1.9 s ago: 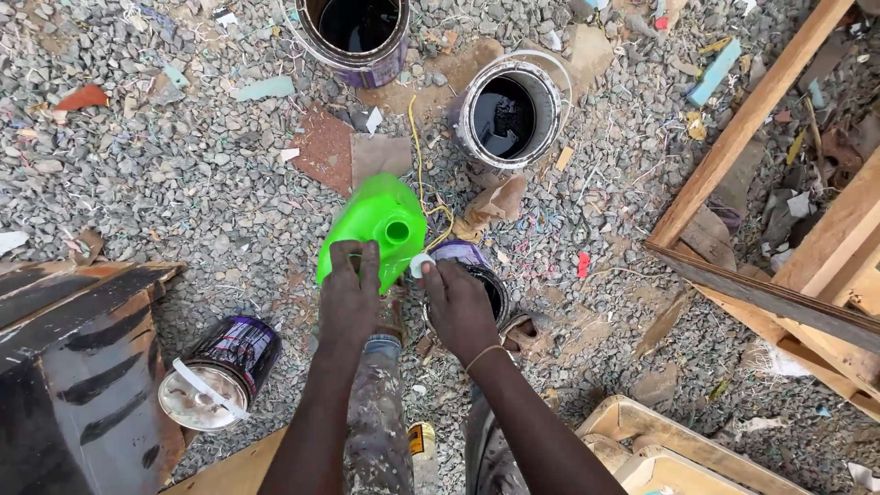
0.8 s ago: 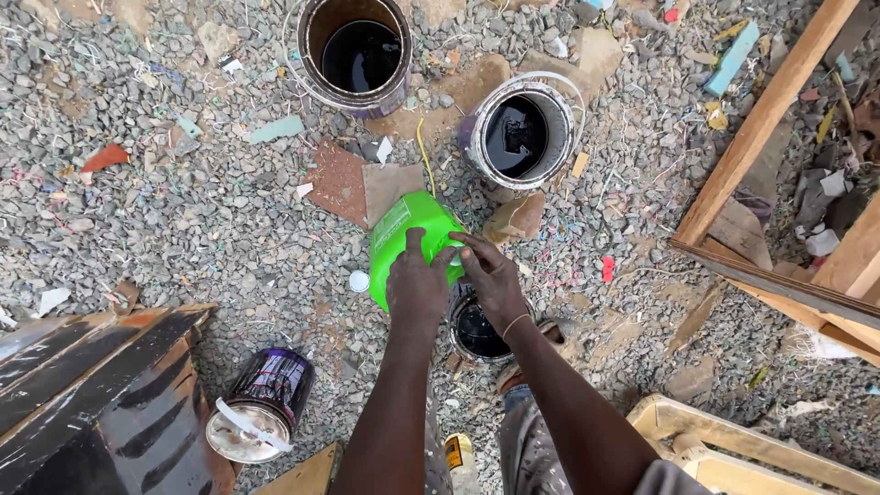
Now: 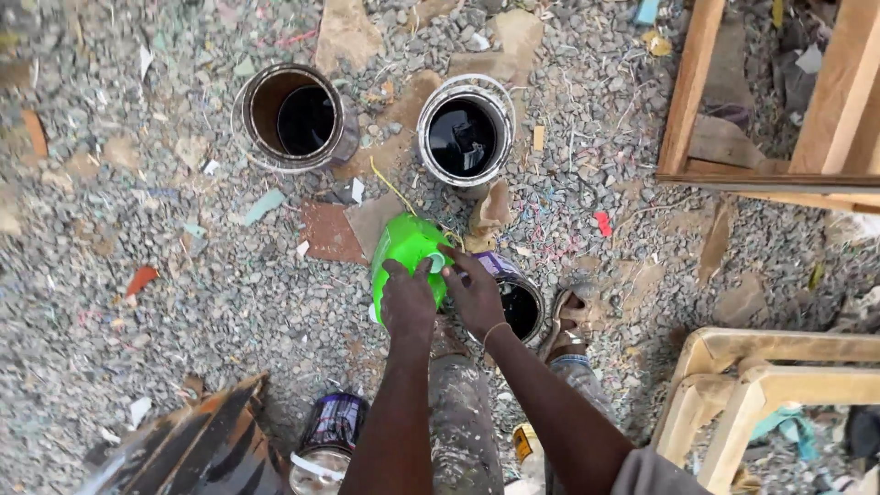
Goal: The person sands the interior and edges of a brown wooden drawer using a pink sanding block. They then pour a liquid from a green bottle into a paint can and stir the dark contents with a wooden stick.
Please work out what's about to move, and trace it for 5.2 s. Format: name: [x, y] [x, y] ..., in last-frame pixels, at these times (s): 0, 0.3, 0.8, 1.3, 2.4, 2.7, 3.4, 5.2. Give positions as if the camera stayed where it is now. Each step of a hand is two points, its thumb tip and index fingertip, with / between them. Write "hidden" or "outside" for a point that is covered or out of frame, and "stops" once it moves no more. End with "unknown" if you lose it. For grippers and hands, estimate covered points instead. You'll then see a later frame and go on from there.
green plastic jug: [407, 257] [441, 273] [441, 292] [441, 292] hidden hidden hidden hidden
purple can of dark paint: [509, 298] [509, 298] [509, 315] [480, 301] outside outside outside hidden
left hand: [425, 258]/[391, 265] [465, 283]/[448, 264] [544, 344]/[540, 313] [540, 350]/[533, 316] unknown
right hand: [446, 265]/[441, 245] [531, 355]/[522, 342] [576, 408]/[566, 396] [533, 430]/[524, 416] outside outside outside outside

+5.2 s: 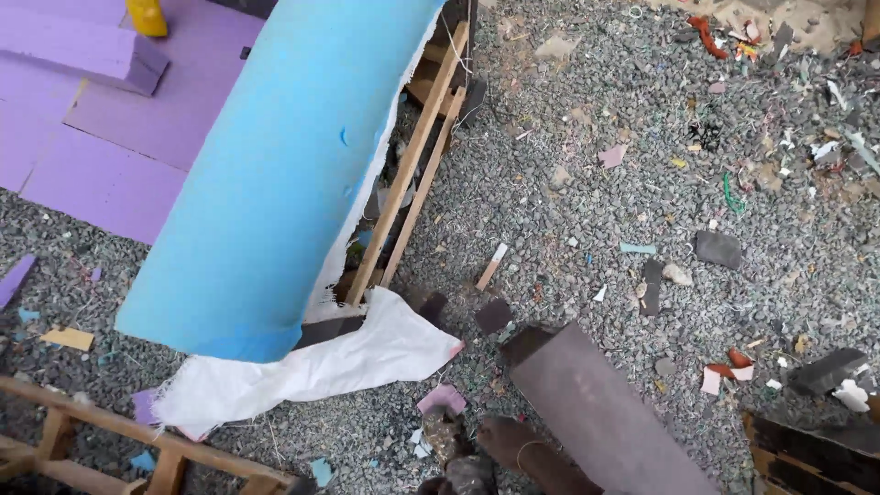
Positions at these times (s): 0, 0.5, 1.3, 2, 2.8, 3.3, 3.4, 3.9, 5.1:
wooden stirring stick: hidden hidden outside outside [811, 41] [668, 286] [669, 322] [566, 460] outside
left hand: [450, 447]/[452, 453] [503, 179]/[499, 186] outside outside [712, 72]/[725, 71] [608, 252]/[620, 265] [610, 288]/[623, 299] [551, 416]/[561, 418] outside
right hand: [487, 416]/[492, 428] [526, 204]/[524, 220] outside [676, 4]/[665, 13] [713, 110]/[703, 112] [597, 277]/[592, 274] [572, 301]/[567, 300] [484, 402]/[475, 394] outside

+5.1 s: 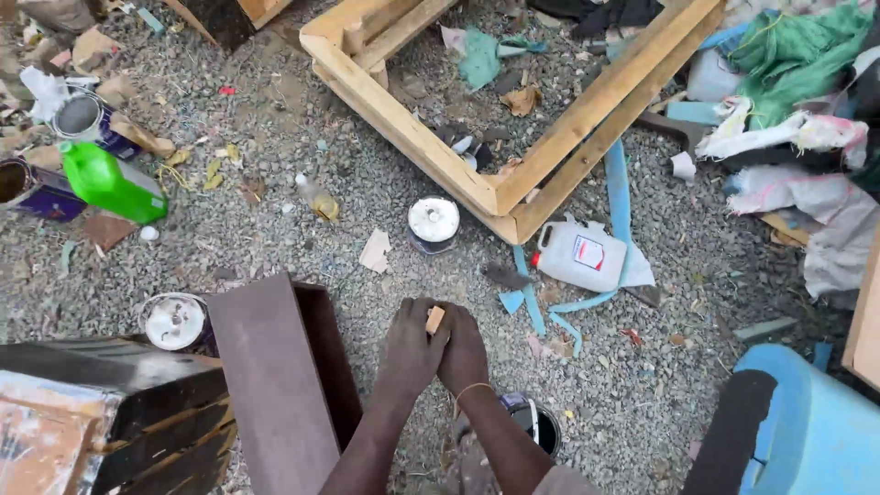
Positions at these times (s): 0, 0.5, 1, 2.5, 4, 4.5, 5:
wooden stirring stick: [435, 320] [432, 81] outside outside hidden outside outside
knotted white rag: hidden hidden hidden outside outside outside [557, 29]
left hand: [453, 320]/[440, 309] [382, 115]/[377, 122] outside outside outside outside outside
right hand: [430, 337]/[439, 309] [419, 128]/[420, 112] outside outside outside outside outside/[541, 23]

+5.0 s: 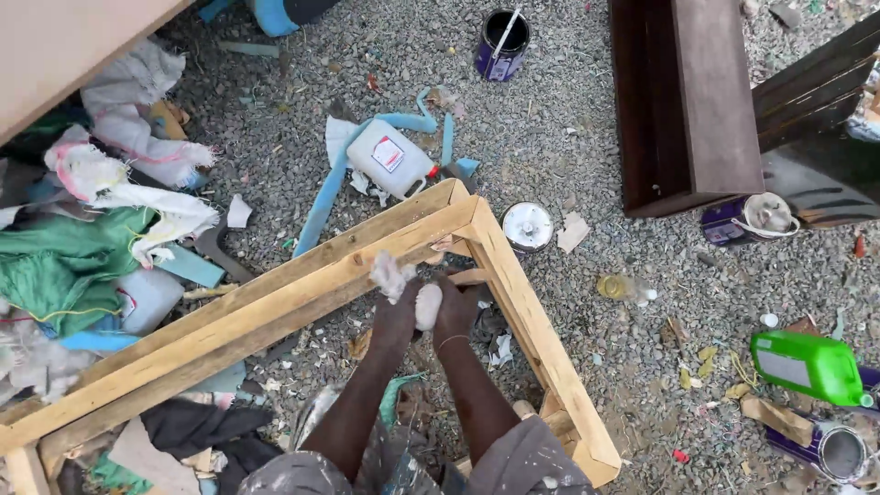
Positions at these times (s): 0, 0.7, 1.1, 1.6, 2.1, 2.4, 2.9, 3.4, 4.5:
wooden stirring stick: [465, 278] [463, 74] outside outside outside [510, 2] [502, 15] [515, 21] [511, 24]
knotted white rag: [404, 287] [378, 86] outside outside stops
left hand: [432, 275]/[407, 289] [413, 18]/[403, 31] outside outside outside [511, 5]/[520, 2] [506, 16]/[510, 21] [514, 26]/[525, 24] [509, 27]/[518, 31]
right hand: [434, 279]/[445, 270] [456, 60]/[467, 73] outside outside [529, 4]/[527, 17] [531, 39]/[532, 43] [522, 54]/[524, 56] [518, 60]/[520, 60] [508, 52]/[513, 54]

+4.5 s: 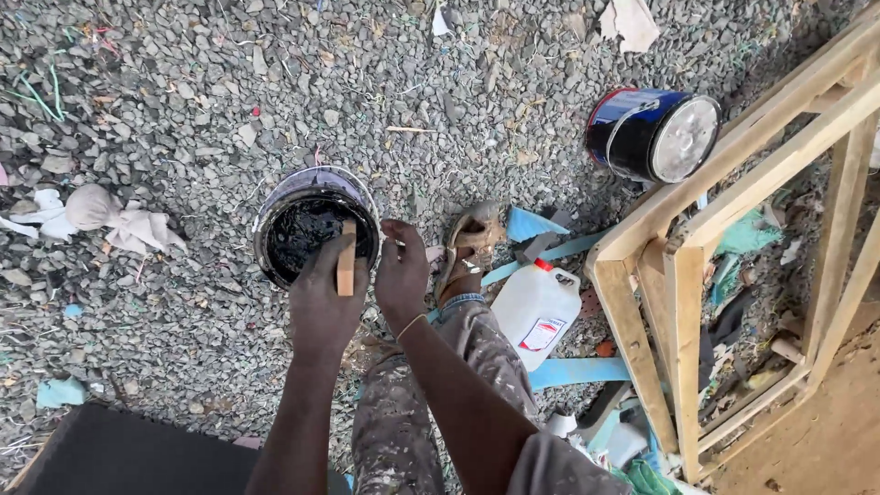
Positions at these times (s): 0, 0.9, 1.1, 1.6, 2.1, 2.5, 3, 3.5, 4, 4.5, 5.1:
wooden stirring stick: [346, 258] [293, 274] [342, 254] [350, 254] [350, 272] [338, 276] [317, 253] [326, 276] [310, 250] [324, 241] [328, 283]
left hand: [357, 260]/[351, 234] [305, 277]/[297, 255] [347, 272]/[348, 245] [355, 268]/[356, 244] [355, 275]/[352, 255] [343, 276]/[336, 254] [332, 265]/[327, 240] [331, 282]/[330, 257] [323, 260]/[319, 236] [338, 246]/[332, 229] [334, 280]/[329, 263]
right hand: [394, 238]/[385, 222] [391, 266]/[387, 248] [391, 264]/[385, 246] [394, 259]/[387, 245] [393, 255]/[387, 244] [393, 255]/[387, 244] [394, 260]/[387, 245] [394, 265]/[387, 243] [393, 269]/[387, 246] [394, 268]/[387, 245] [391, 243]/[388, 240]

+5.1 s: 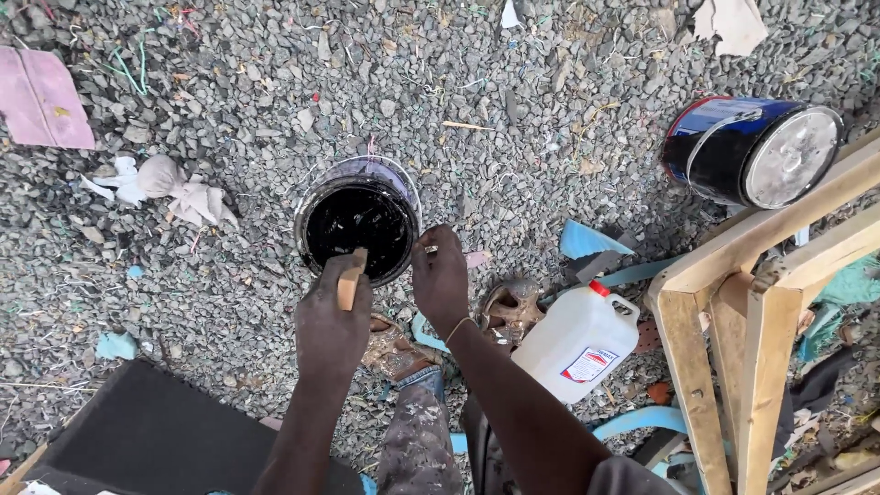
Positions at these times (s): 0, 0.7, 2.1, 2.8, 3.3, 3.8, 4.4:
wooden stirring stick: [351, 279] [370, 264] [354, 252] [347, 281] [324, 237] [358, 281] [326, 271]
left hand: [357, 277]/[354, 258] [373, 271]/[374, 249] [357, 262]/[360, 241] [353, 292]/[358, 261] [301, 272]/[342, 236] [365, 276]/[353, 272] [334, 268]/[321, 260]

